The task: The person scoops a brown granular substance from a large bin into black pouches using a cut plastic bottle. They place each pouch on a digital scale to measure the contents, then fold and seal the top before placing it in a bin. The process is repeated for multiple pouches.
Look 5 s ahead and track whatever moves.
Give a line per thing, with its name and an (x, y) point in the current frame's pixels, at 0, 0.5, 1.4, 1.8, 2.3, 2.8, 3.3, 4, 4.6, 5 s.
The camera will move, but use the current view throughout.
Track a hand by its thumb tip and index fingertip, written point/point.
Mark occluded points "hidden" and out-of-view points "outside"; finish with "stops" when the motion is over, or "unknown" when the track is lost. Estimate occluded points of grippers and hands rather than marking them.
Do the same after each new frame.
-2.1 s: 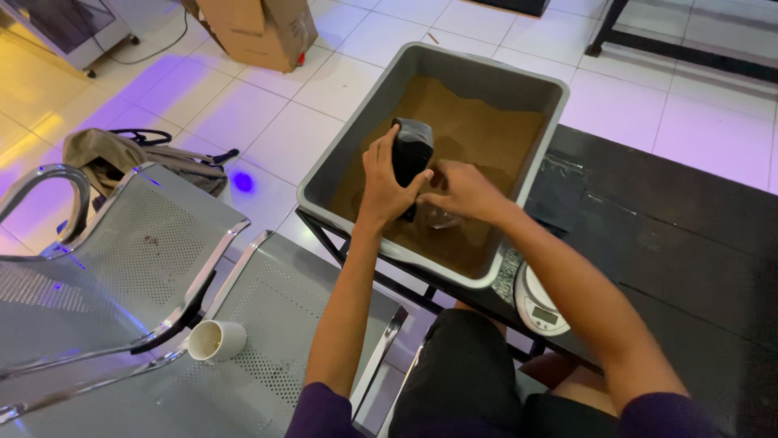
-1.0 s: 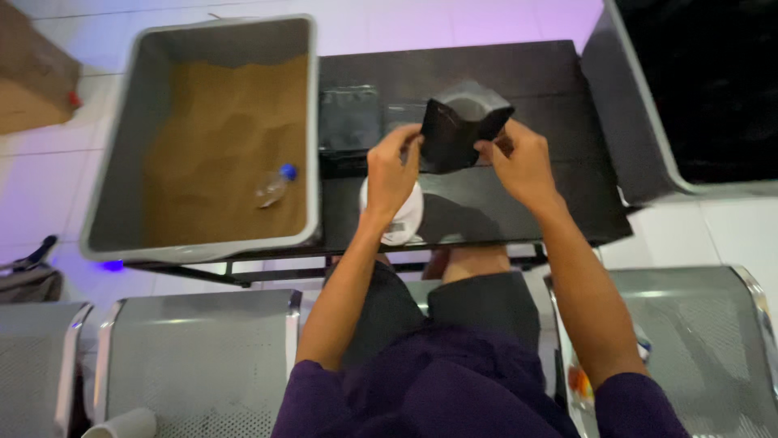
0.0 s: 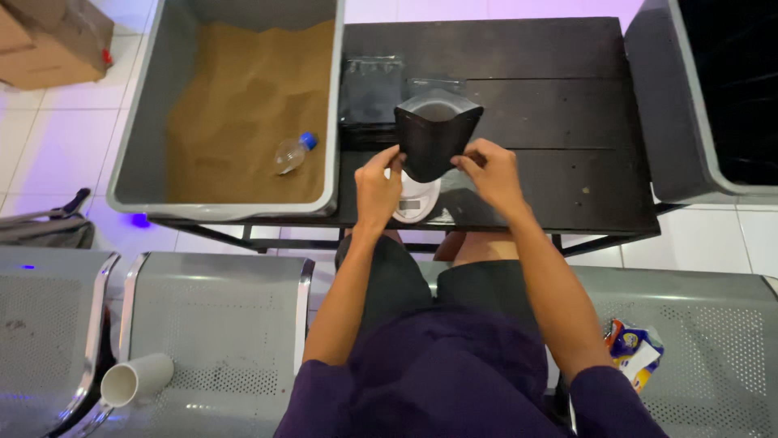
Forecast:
black stand-up pouch: (434, 136) (408, 145) (408, 145) (408, 145) (430, 147) (502, 182) (496, 188) (506, 183) (499, 169) (497, 163)
left hand: (400, 157)/(402, 147) (361, 179)/(362, 158) (364, 185)/(366, 168) (368, 182)/(367, 165) (405, 146)/(406, 143) (489, 163)/(489, 154) (488, 174)/(498, 163) (508, 162)/(510, 154) (505, 144)/(509, 138) (494, 141)/(503, 134)
right hand: (459, 161)/(461, 157) (451, 173)/(450, 162) (443, 181)/(438, 176) (444, 177)/(441, 170) (451, 143)/(452, 145) (529, 169)/(525, 168) (505, 174)/(507, 171) (510, 162)/(517, 161) (502, 152)/(508, 148) (518, 151)/(516, 147)

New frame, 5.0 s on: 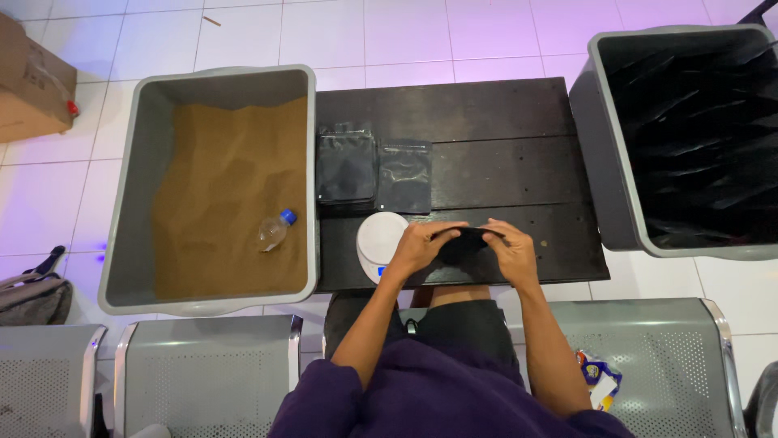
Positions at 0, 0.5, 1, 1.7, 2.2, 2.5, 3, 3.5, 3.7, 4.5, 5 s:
black stand-up pouch: (463, 243) (473, 247) (505, 240) (746, 176) (729, 187) hidden hidden hidden hidden hidden hidden
black stand-up pouch: (404, 176) (404, 176) (404, 176) (404, 176) (404, 176) (404, 176) (404, 176) (409, 177) (407, 176) (416, 185) (422, 184)
left hand: (458, 233)/(465, 227) (461, 236)/(467, 216) (496, 236)/(514, 219) (750, 168)/(746, 180) (722, 199)/(751, 164) (598, 181)/(608, 151) (398, 189)/(394, 170) (393, 196)/(395, 182) (386, 198)/(389, 183) (397, 191)/(399, 192) (439, 200)/(398, 168)
right hand: (481, 233)/(479, 228) (483, 234)/(485, 224) (494, 249)/(534, 215) (702, 205)/(776, 185) (691, 210)/(715, 200) (606, 200)/(630, 170) (413, 221)/(410, 188) (416, 218)/(414, 197) (418, 202)/(414, 196) (442, 228)/(443, 199) (455, 192)/(447, 184)

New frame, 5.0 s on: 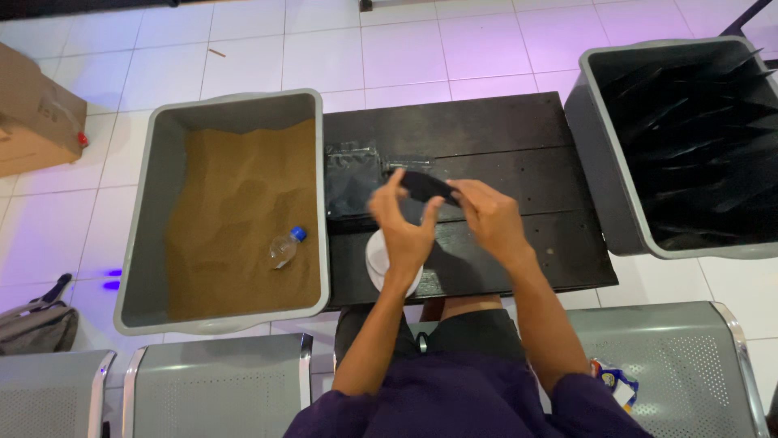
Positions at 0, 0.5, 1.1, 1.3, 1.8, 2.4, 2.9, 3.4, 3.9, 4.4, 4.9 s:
black stand-up pouch: (424, 187) (427, 203) (429, 208) (427, 212) (410, 220) (442, 228) (462, 221) (448, 219) (440, 239) (454, 232) (434, 215)
left hand: (442, 201)/(401, 172) (442, 223)/(429, 193) (439, 222)/(432, 193) (435, 222)/(435, 201) (442, 225)/(434, 218) (451, 237)/(446, 248) (473, 245)/(465, 241) (413, 216)/(396, 194) (402, 225)/(394, 223) (406, 238)/(398, 242) (400, 250)/(356, 211)
right hand: (456, 193)/(448, 187) (436, 248)/(440, 202) (441, 241)/(445, 203) (447, 230)/(444, 209) (451, 228)/(447, 221) (484, 218)/(477, 219) (466, 257)/(456, 235) (468, 267)/(475, 236) (463, 265)/(463, 256) (492, 257)/(485, 247) (454, 240)/(466, 231)

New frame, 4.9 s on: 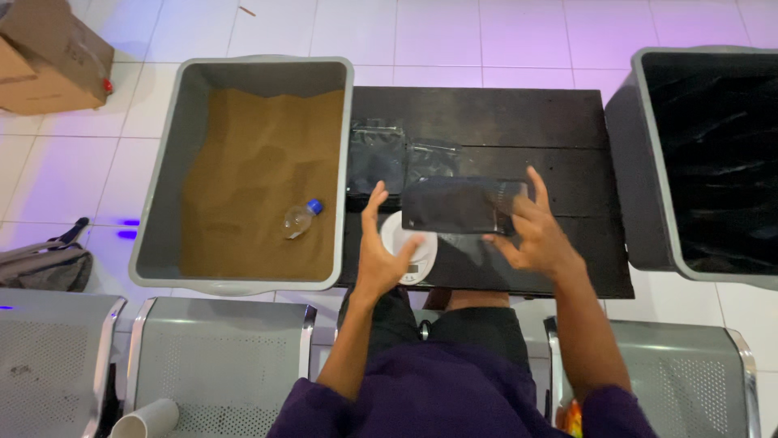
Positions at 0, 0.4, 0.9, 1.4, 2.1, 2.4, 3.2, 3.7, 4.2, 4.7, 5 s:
black stand-up pouch: (462, 206) (338, 199) (185, 207) (176, 202) (218, 187) (241, 187) (198, 194) (173, 205) (212, 189) (230, 188) (203, 190)
cut plastic bottle scoop with blue cap: (300, 219) (300, 219) (303, 218) (290, 180) (283, 157) (261, 133) (273, 140) (282, 231) (265, 127) (213, 163) (257, 128)
left hand: (425, 238)/(384, 191) (363, 235)/(321, 157) (222, 209)/(148, 201) (222, 206)/(129, 199) (254, 210)/(177, 177) (268, 219)/(210, 179) (236, 204)/(143, 186) (216, 213)/(117, 207) (244, 217)/(172, 181) (255, 218)/(191, 177) (236, 212)/(159, 184)
right hand: (481, 233)/(494, 226) (350, 233)/(350, 206) (324, 214)/(313, 202) (291, 166)/(284, 164) (307, 152)/(292, 135) (294, 128)/(271, 113) (296, 125)/(277, 123) (289, 242)/(285, 228) (292, 132)/(273, 106) (241, 148)/(225, 149) (284, 121)/(263, 108)

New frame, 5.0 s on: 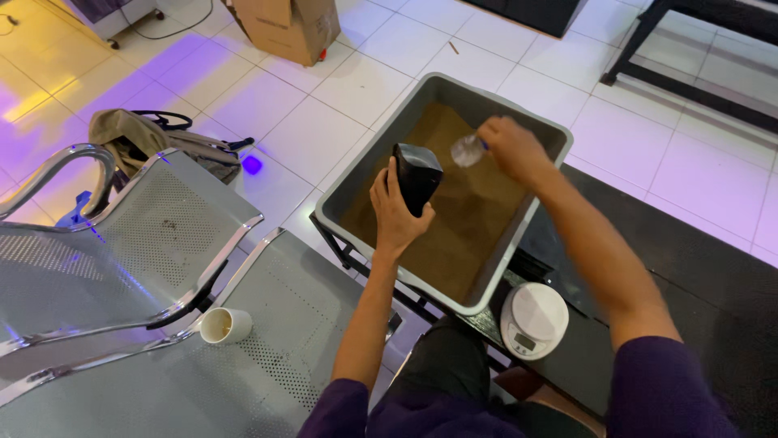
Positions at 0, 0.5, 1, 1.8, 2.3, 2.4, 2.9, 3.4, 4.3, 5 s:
black stand-up pouch: (417, 178) (410, 175) (427, 181) (424, 180) (414, 176) (414, 175) (421, 181) (425, 183) (431, 183) (658, 344)
cut plastic bottle scoop with blue cap: (469, 150) (434, 211) (489, 147) (466, 138) (429, 229) (439, 220) (481, 144) (439, 149) (439, 237) (439, 237)
left hand: (427, 208)/(392, 157) (421, 206)/(383, 156) (427, 217)/(407, 160) (426, 214)/(404, 159) (420, 208)/(390, 156) (421, 208)/(390, 156) (425, 213)/(402, 159) (424, 216)/(406, 163) (403, 194)/(402, 159) (635, 321)/(657, 312)
right hand: (492, 155)/(484, 137) (429, 224)/(426, 207) (510, 157)/(505, 135) (491, 141)/(482, 127) (431, 235)/(428, 220) (441, 232)/(437, 213) (500, 154)/(498, 129) (465, 147)/(453, 144) (449, 200)/(452, 198) (667, 368)/(670, 366)

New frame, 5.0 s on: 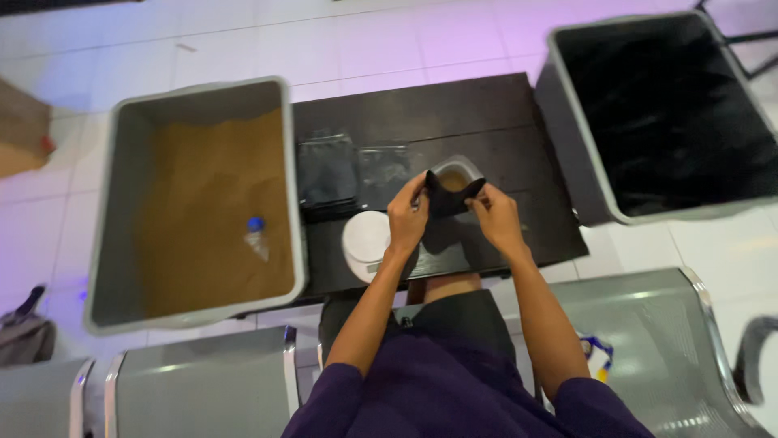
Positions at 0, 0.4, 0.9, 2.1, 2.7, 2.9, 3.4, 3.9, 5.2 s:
black stand-up pouch: (452, 191) (466, 209) (403, 212) (368, 220) (369, 223) (355, 214) (305, 212) (306, 214) (366, 218)
left hand: (424, 188)/(427, 172) (436, 213)/(440, 192) (375, 221)/(375, 213) (333, 253)/(334, 242) (345, 240)/(342, 229) (338, 232)/(339, 228) (315, 236)/(317, 232) (314, 237)/(308, 228) (332, 251)/(330, 237)
right hand: (473, 201)/(474, 198) (479, 221)/(485, 212) (423, 217)/(429, 215) (412, 242)/(409, 232) (388, 232)/(390, 230) (385, 229)/(386, 223) (332, 244)/(341, 193) (340, 242)/(352, 198) (426, 223)/(423, 216)

